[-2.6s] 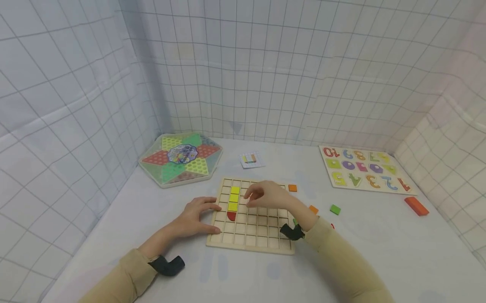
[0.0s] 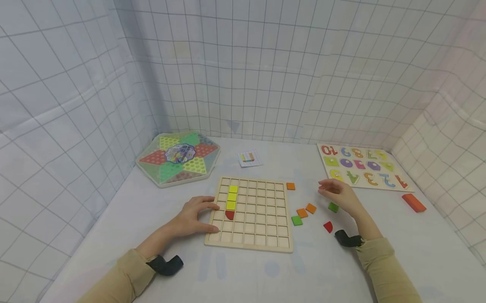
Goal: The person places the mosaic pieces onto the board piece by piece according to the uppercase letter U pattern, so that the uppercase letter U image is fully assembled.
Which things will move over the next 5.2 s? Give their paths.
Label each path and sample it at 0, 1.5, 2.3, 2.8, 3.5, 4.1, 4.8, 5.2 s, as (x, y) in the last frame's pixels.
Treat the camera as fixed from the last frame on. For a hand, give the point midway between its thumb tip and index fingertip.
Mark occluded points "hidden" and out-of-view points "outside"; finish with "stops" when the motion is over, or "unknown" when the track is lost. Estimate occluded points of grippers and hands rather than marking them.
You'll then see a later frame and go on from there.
green square tile: (333, 207) (332, 206) (332, 205) (323, 202) (293, 204) (261, 208) (242, 215) (240, 216)
right hand: (311, 188) (323, 204) (324, 206) (316, 204) (286, 204) (254, 208) (234, 216) (233, 217)

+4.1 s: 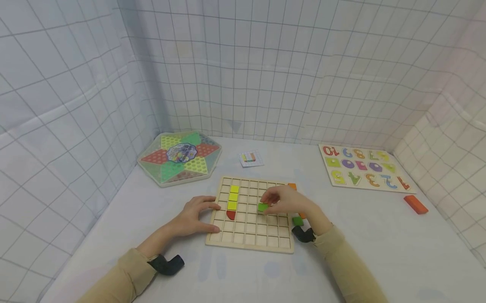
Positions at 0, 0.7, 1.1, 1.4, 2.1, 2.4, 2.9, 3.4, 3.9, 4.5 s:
green square tile: (262, 208) (243, 216) stops
right hand: (255, 208) (235, 216) (234, 217) (234, 215) (266, 208) (277, 209) (283, 210) (285, 213) (288, 216) (289, 219)

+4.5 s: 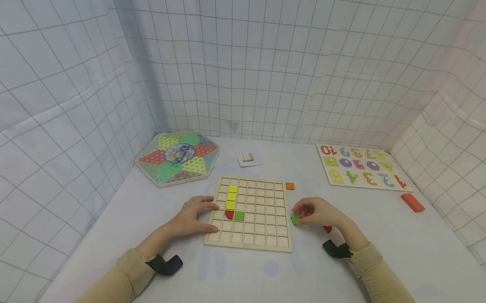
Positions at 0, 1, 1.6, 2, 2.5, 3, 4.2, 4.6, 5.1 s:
green square tile: (295, 220) (296, 220) (296, 220) (292, 215) (278, 211) (259, 214) (249, 216) stops
right hand: (287, 218) (289, 221) (288, 220) (284, 215) (269, 212) (250, 215) (241, 217) (255, 208) (281, 205)

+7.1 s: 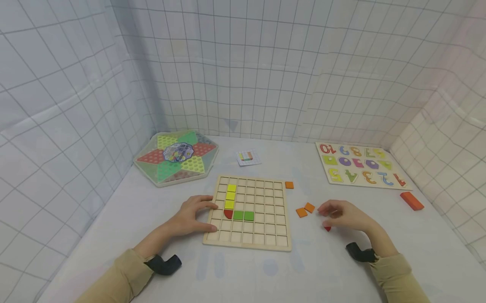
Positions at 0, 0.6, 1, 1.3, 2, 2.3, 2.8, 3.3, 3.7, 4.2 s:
red quarter-circle tile: (327, 228) (326, 224) (325, 223) (325, 223) (324, 222) (323, 223) (306, 219) (279, 214) (264, 212) (258, 217)
right hand: (313, 218) (316, 223) (315, 223) (315, 224) (315, 223) (314, 223) (298, 221) (270, 214) (255, 213) (250, 216)

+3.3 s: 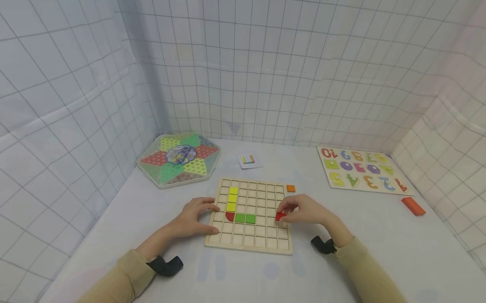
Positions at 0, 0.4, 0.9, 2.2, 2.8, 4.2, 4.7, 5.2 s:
red quarter-circle tile: (280, 216) (266, 215) (260, 219) stops
right hand: (271, 217) (256, 215) (252, 219) (275, 203) (294, 204) (301, 209) stops

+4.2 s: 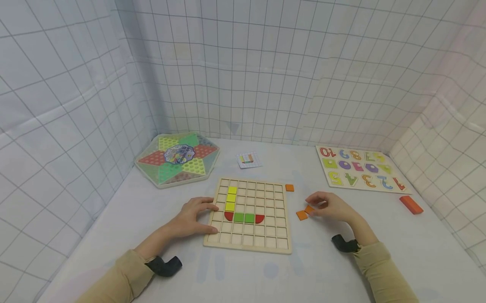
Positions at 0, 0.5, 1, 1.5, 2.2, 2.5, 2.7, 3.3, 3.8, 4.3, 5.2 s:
orange square tile: (309, 210) (309, 209) (309, 208) (310, 208) (302, 203) (294, 200) (288, 199) (264, 202) (260, 208) stops
right hand: (300, 209) (300, 209) (301, 209) (302, 208) (294, 202) (287, 199) (279, 197) (256, 200) (252, 207) (253, 208) (261, 203)

